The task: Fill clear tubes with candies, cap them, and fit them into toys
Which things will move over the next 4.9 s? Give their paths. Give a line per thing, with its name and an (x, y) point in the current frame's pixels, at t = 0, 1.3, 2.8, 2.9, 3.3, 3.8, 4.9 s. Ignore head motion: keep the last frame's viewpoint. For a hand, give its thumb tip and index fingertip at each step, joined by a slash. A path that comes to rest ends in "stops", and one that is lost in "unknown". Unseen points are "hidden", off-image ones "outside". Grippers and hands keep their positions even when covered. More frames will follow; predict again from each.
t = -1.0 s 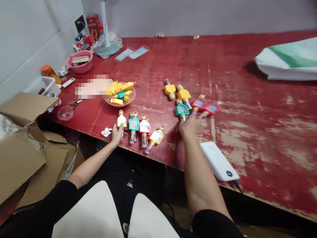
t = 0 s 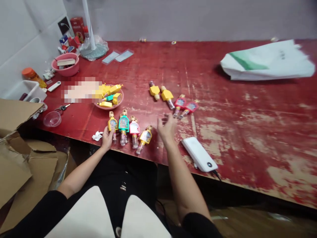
yellow toy with candy tube: (112, 124) (113, 126) (109, 120) (112, 119) (115, 118) (114, 124) (114, 125)
red toy with candy tube: (179, 104) (136, 127) (136, 122) stops
yellow toy with candy tube: (167, 96) (167, 96) (170, 89) (170, 94) (178, 136) (150, 133) (147, 134)
yellow toy with candy tube: (155, 91) (155, 91) (155, 91) (155, 91) (155, 91) (155, 91) (158, 133)
right hand: (159, 118)/(163, 115) (134, 135)/(137, 127) (169, 93)/(166, 97) (172, 99)/(165, 104) (168, 152)/(163, 152) (146, 147)/(148, 145) (159, 117)/(166, 123)

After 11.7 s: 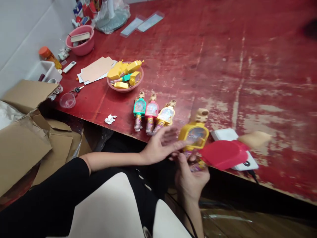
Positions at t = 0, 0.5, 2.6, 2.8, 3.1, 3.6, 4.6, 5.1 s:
yellow toy with candy tube: (194, 136) (183, 124) hidden hidden hidden hidden hidden hidden
green toy with candy tube: (140, 108) (139, 107) (147, 108) (148, 107) (145, 117) (145, 117) hidden hidden
red toy with candy tube: (152, 110) (152, 110) (161, 106) (162, 106) (162, 115) (162, 115) hidden hidden
red toy with candy tube: (223, 154) (203, 129) hidden (184, 123) (184, 129) hidden hidden hidden
yellow toy with candy tube: (166, 115) (166, 115) (171, 117) (173, 117) (173, 124) hidden hidden hidden
left hand: (184, 139)/(177, 126) (143, 108)/(140, 102) (159, 119)/(144, 101) (157, 117)/(141, 100) (120, 62)/(115, 54) (125, 52)/(125, 50) (136, 39)/(135, 35) (137, 38)/(136, 35)
right hand: (180, 152)/(189, 158) (181, 136)/(187, 141) unknown

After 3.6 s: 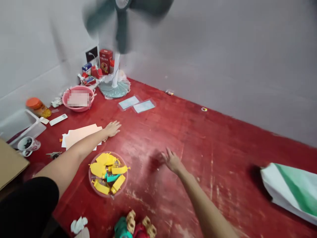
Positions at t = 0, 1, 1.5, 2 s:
small clear tube with yellow cap: (169, 92) (169, 92) (172, 98) (175, 105)
left hand: (120, 131)/(121, 126) (132, 118)/(133, 112) stops
right hand: (161, 153)/(165, 148) (162, 100)/(170, 101) unknown

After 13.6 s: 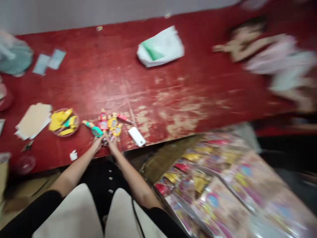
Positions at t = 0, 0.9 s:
right hand: (107, 135)/(109, 133) (111, 142)/(112, 142)

